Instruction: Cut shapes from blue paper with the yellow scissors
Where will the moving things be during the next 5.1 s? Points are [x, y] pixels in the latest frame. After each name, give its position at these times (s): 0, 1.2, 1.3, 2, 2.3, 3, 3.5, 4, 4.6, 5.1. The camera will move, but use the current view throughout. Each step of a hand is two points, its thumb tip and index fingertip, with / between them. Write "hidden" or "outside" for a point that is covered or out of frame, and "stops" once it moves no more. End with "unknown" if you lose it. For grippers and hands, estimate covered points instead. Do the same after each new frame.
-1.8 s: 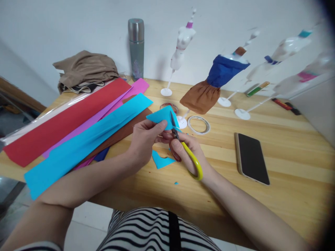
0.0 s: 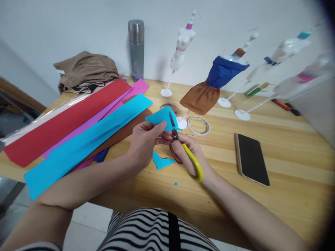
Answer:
yellow-handled scissors: [182, 144] [183, 144] [184, 144] [185, 144] [187, 144] [189, 143] [189, 143] [190, 143] [189, 143] [185, 143]
right hand: [170, 141]/[159, 141] [170, 141]/[160, 141] [171, 141]/[160, 142] [172, 140]/[162, 144] [173, 139]/[165, 146] [174, 138]/[169, 148] [175, 138]/[170, 148] [174, 139]/[172, 150] [172, 138]/[172, 149] [169, 141]/[167, 148]

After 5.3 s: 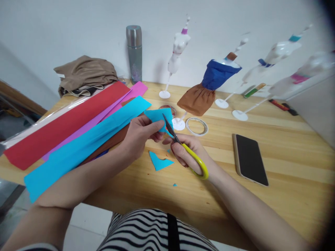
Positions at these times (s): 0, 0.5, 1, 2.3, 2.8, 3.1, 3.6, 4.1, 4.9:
yellow-handled scissors: [182, 144] [184, 144] [186, 144] [187, 144] [186, 144] [185, 144] [187, 145] stops
small blue paper piece: [159, 117] [159, 117] [159, 118] [160, 116] [160, 120] [162, 123] [162, 125] stops
left hand: [169, 121]/[163, 128] [169, 123]/[163, 128] [168, 123]/[162, 129] [167, 120]/[162, 125] [162, 118]/[157, 126] [165, 122]/[161, 128] [166, 124]/[162, 130] [167, 125]/[162, 130] [167, 127]/[165, 130]
right hand: [165, 143]/[164, 149] [168, 141]/[165, 150] [169, 141]/[168, 151] [169, 142]/[172, 152] [170, 142]/[169, 150] [170, 142]/[169, 151] [170, 142]/[171, 151] [171, 142]/[173, 152] [172, 144]/[180, 154]

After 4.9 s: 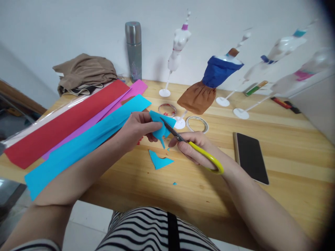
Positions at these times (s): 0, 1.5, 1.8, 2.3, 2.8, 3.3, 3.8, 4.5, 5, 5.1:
left hand: [166, 126]/[165, 128] [167, 125]/[158, 130] [166, 126]/[160, 132] [166, 125]/[161, 130] [166, 127]/[164, 131] stops
right hand: [171, 142]/[180, 153] [176, 140]/[170, 148] [174, 143]/[169, 151] [174, 143]/[166, 148] [175, 143]/[167, 149] [174, 143]/[168, 150] stops

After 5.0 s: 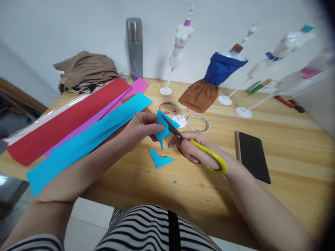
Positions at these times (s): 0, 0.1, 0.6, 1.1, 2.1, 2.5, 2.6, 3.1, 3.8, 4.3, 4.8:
left hand: [167, 129]/[164, 132] [167, 129]/[164, 132] [167, 129]/[162, 133] [167, 129]/[161, 134] [166, 129]/[162, 133] [170, 126]/[164, 131] [169, 124]/[160, 131] [168, 125]/[156, 133] [170, 126]/[161, 136] stops
right hand: [177, 140]/[170, 149] [177, 140]/[170, 149] [177, 141]/[175, 151] [176, 140]/[176, 152] [176, 141]/[172, 151] [177, 139]/[171, 149] [176, 138]/[171, 149] [175, 141]/[170, 149] [176, 140]/[167, 148] [177, 140]/[169, 148] [177, 140]/[169, 149]

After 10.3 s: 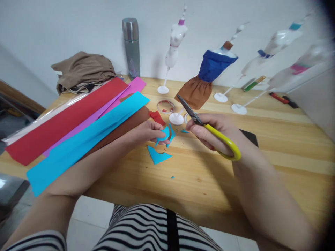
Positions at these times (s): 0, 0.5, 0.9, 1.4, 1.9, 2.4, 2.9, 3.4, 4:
yellow-handled scissors: [206, 126] [190, 130] [179, 137] [180, 135] [186, 128] [183, 130] [179, 131] stops
small blue paper piece: [164, 135] [162, 142] [162, 147] [163, 148] [164, 143] [162, 133] [157, 132] [162, 141] [163, 139]
left hand: [170, 137]/[163, 138] [168, 147]/[162, 148] [169, 154]/[163, 155] [169, 150]/[164, 153] [170, 145]/[160, 148] [158, 136]/[161, 138] [165, 131]/[157, 139] [170, 141]/[163, 148] [167, 145]/[160, 152]
right hand: [183, 126]/[194, 135] [168, 135]/[168, 126] [158, 150]/[161, 135] [160, 146]/[165, 135] [167, 130]/[168, 124] [169, 128]/[167, 126] [159, 137]/[165, 126] [158, 138]/[164, 126] [161, 140]/[164, 128]

